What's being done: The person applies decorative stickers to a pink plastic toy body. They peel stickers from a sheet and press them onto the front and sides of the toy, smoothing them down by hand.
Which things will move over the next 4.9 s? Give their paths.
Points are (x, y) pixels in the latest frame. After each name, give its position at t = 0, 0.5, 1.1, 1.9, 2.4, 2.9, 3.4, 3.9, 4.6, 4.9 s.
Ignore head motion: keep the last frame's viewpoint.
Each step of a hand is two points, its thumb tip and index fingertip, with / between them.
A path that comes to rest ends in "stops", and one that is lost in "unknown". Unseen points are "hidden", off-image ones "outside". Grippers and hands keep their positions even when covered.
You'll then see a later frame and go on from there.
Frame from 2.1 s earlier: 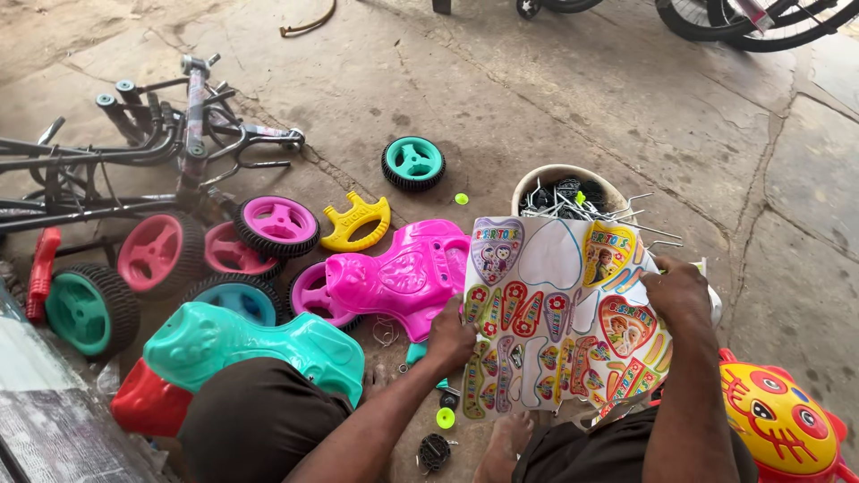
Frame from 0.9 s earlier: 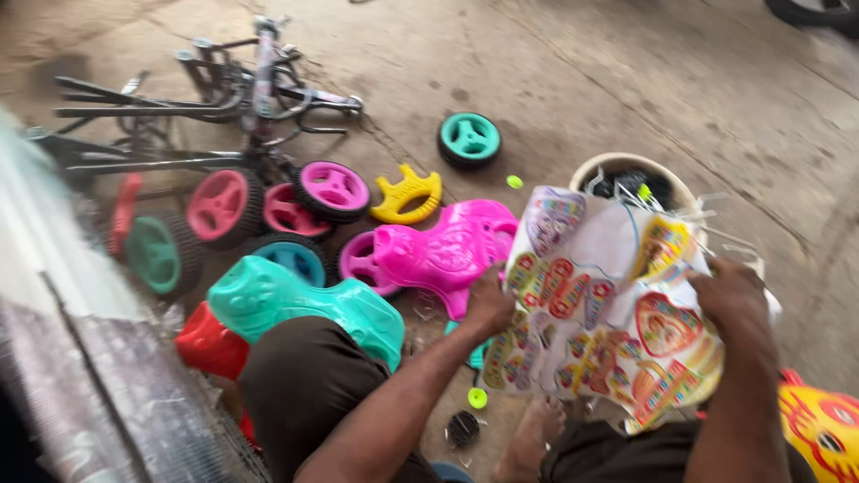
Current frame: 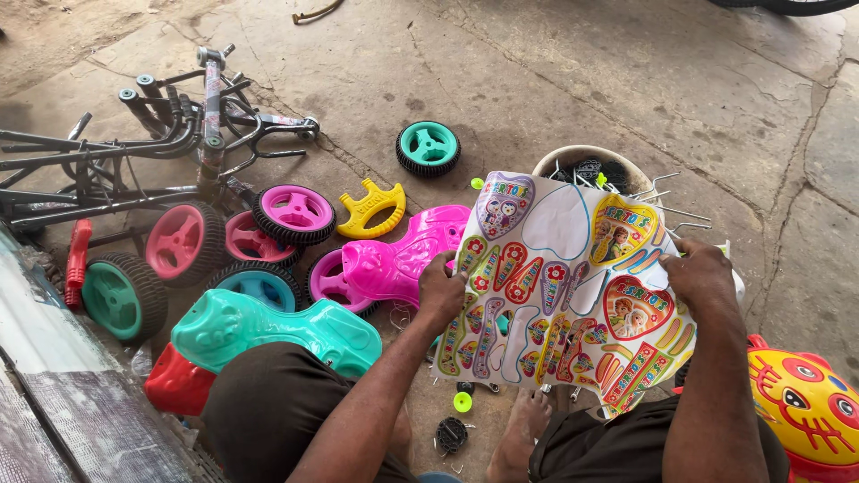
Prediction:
colorful sticker sheet: (566, 288) (600, 298) (582, 328) (546, 312) (524, 319) (513, 312) stops
yellow heart-shaped sticker: (621, 231) (649, 233) (539, 287) (530, 275) (515, 280) (512, 273) (509, 266) (507, 259) (509, 257) (513, 253)
left hand: (465, 273)/(456, 251) (488, 313)/(478, 289) (539, 294)/(525, 248) (507, 278)/(505, 285) (507, 260)/(514, 280) (517, 278)/(522, 278) (520, 285)/(519, 284) (506, 279)/(510, 289) (509, 288)/(512, 293) (513, 293)/(512, 299)
right hand: (659, 256)/(666, 240) (676, 251)/(689, 240) (584, 288)/(572, 273) (570, 253)/(578, 219) (515, 299)/(519, 269) (524, 282)/(520, 264) (534, 274)/(525, 268) (521, 291)/(515, 277) (526, 285)/(521, 280) (527, 293)/(523, 285)

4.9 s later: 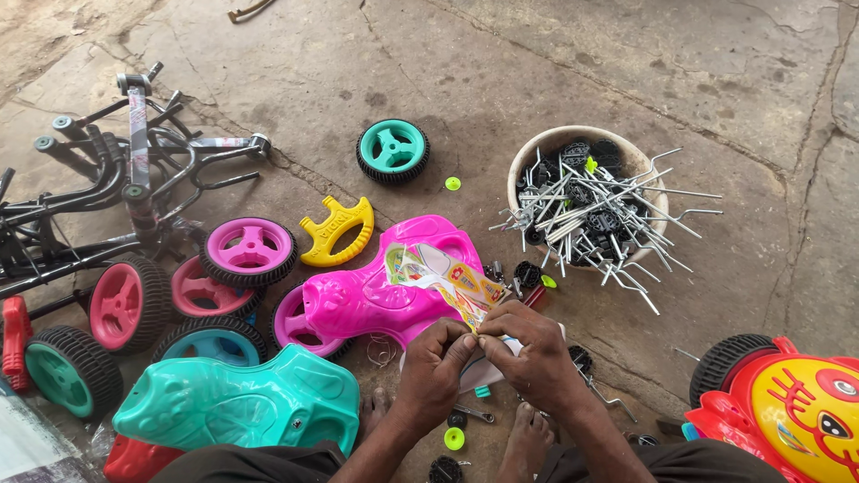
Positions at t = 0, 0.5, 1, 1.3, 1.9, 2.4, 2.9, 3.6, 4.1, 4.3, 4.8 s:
colorful sticker sheet: (479, 362) (487, 347) (486, 332) (508, 308) (459, 412) stops
yellow heart-shaped sticker: (470, 293) (488, 311) (521, 293) (582, 278) (524, 319) (490, 325) (510, 316) (475, 320) (445, 310) (437, 294) (431, 297)
pink plastic toy body: (389, 286) (389, 286) (389, 286) (389, 286) (389, 286) (389, 286) (404, 286) (427, 280) stops
left hand: (472, 340)/(473, 345) (464, 334)/(459, 343) (452, 330)/(443, 339) (449, 331)/(439, 334) (523, 366)/(499, 315) (468, 330)/(472, 306) (330, 237)/(330, 246) (376, 316)/(355, 334) (445, 299)/(421, 266) (442, 289)/(422, 260) (408, 268)/(410, 267)
right hand: (486, 343)/(483, 333) (520, 307)/(510, 308) (567, 288)/(541, 282) (640, 268)/(599, 253) (571, 297)/(552, 292) (510, 319)/(520, 282) (532, 289)/(538, 265) (480, 294)/(481, 289) (446, 287)/(444, 278) (430, 285)/(429, 272) (445, 290)/(446, 289)

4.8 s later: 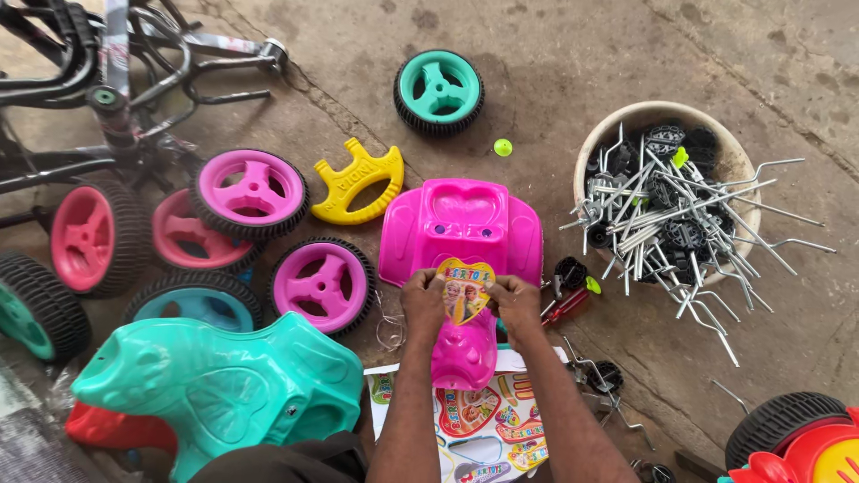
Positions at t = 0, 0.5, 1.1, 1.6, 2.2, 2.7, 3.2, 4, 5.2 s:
yellow heart-shaped sticker: (464, 288) (462, 290) (464, 290) (464, 288) (463, 288) (463, 286) (464, 287) (465, 267) (465, 285)
left hand: (447, 255)/(449, 253) (442, 259)/(438, 256) (447, 265)/(444, 262) (446, 262)/(442, 261) (447, 264)/(441, 264) (447, 261)/(440, 263) (447, 264)/(439, 265) (467, 260)/(405, 225) (464, 275)/(409, 255)
right hand: (479, 280)/(479, 277) (482, 275)/(485, 275) (482, 277)/(485, 277) (483, 274)/(489, 277) (483, 273)/(489, 279) (481, 271)/(489, 279) (483, 273)/(489, 280) (467, 268)/(511, 223) (471, 287)/(516, 266)

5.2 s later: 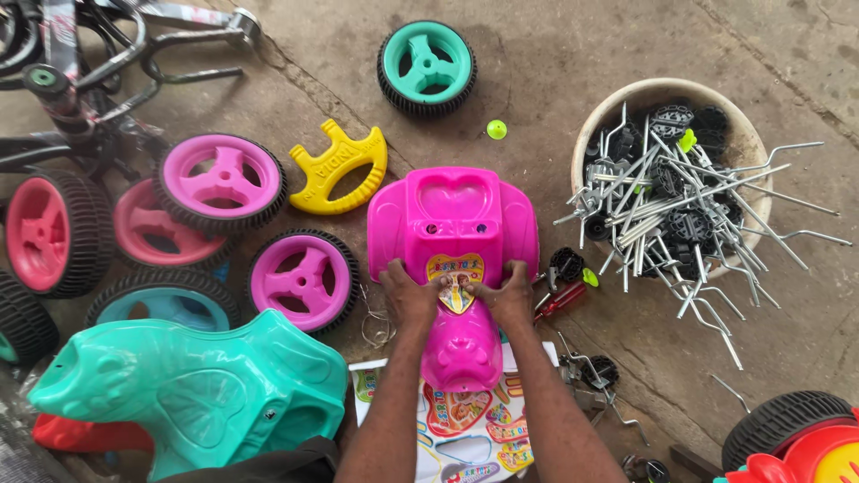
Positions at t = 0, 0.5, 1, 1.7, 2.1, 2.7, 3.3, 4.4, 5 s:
left hand: (453, 271)/(395, 249) (460, 303)/(390, 247) (460, 311)/(391, 256) (458, 290)/(390, 253) (439, 262)/(396, 261) (450, 297)/(393, 265) (434, 251)/(393, 268) (434, 263)/(393, 263) (434, 265)/(394, 267)
right hand: (461, 282)/(509, 259) (455, 293)/(507, 264) (458, 290)/(501, 268) (459, 278)/(502, 268) (458, 279)/(503, 269) (458, 281)/(502, 272) (445, 270)/(489, 229) (449, 275)/(448, 212) (454, 263)/(511, 214)

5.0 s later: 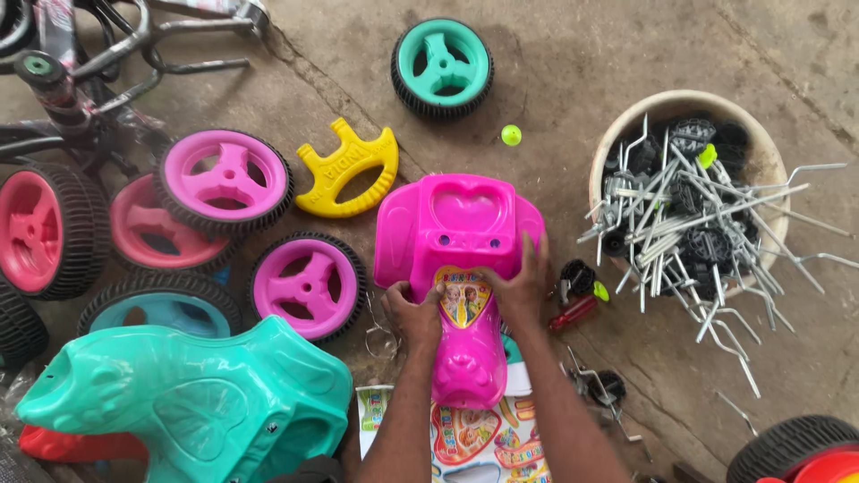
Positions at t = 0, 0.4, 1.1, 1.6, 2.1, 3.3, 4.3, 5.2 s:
colorful sticker sheet: (472, 437) (472, 437) (472, 437) (472, 437) (469, 439) (606, 456) (548, 378) (537, 404)
pink plastic toy body: (462, 274) (462, 277) (460, 279) (465, 291) (480, 326) stops
left hand: (446, 270)/(404, 271) (447, 270)/(402, 268) (447, 274)/(404, 271) (450, 276)/(403, 276) (439, 294)/(407, 279) (529, 381)/(547, 369) (544, 383)/(543, 401) (538, 388)/(547, 353)
right hand: (465, 268)/(525, 220) (469, 296)/(543, 269) (481, 293)/(501, 296) (465, 328)/(517, 294) (522, 366)/(560, 346) (818, 384)/(811, 332) (613, 330)/(620, 293) (560, 401)/(570, 353)

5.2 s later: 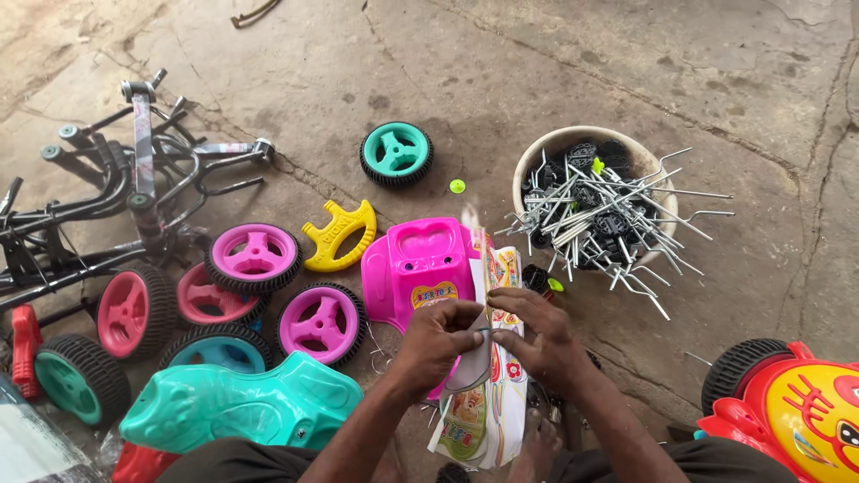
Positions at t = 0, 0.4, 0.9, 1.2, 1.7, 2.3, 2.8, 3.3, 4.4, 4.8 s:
colorful sticker sheet: (486, 349) (484, 351) (486, 363) (471, 315) (485, 331) (456, 297) (439, 274) (423, 297) (412, 311) (404, 312)
left hand: (481, 335)/(486, 312) (475, 331)/(485, 317) (457, 326)/(477, 317) (429, 291)/(446, 288) (463, 319)/(473, 308) (467, 302)/(467, 286) (459, 299)/(466, 282) (389, 256)/(390, 241) (435, 324)/(438, 306) (435, 319)/(439, 312)
right hand: (495, 337)/(492, 300) (488, 327)/(489, 303) (476, 337)/(475, 306) (477, 347)/(465, 339) (487, 339)/(491, 315) (482, 311)/(476, 285) (462, 305)/(459, 282) (457, 315)/(474, 268) (468, 314)/(460, 311) (468, 307)/(458, 312)

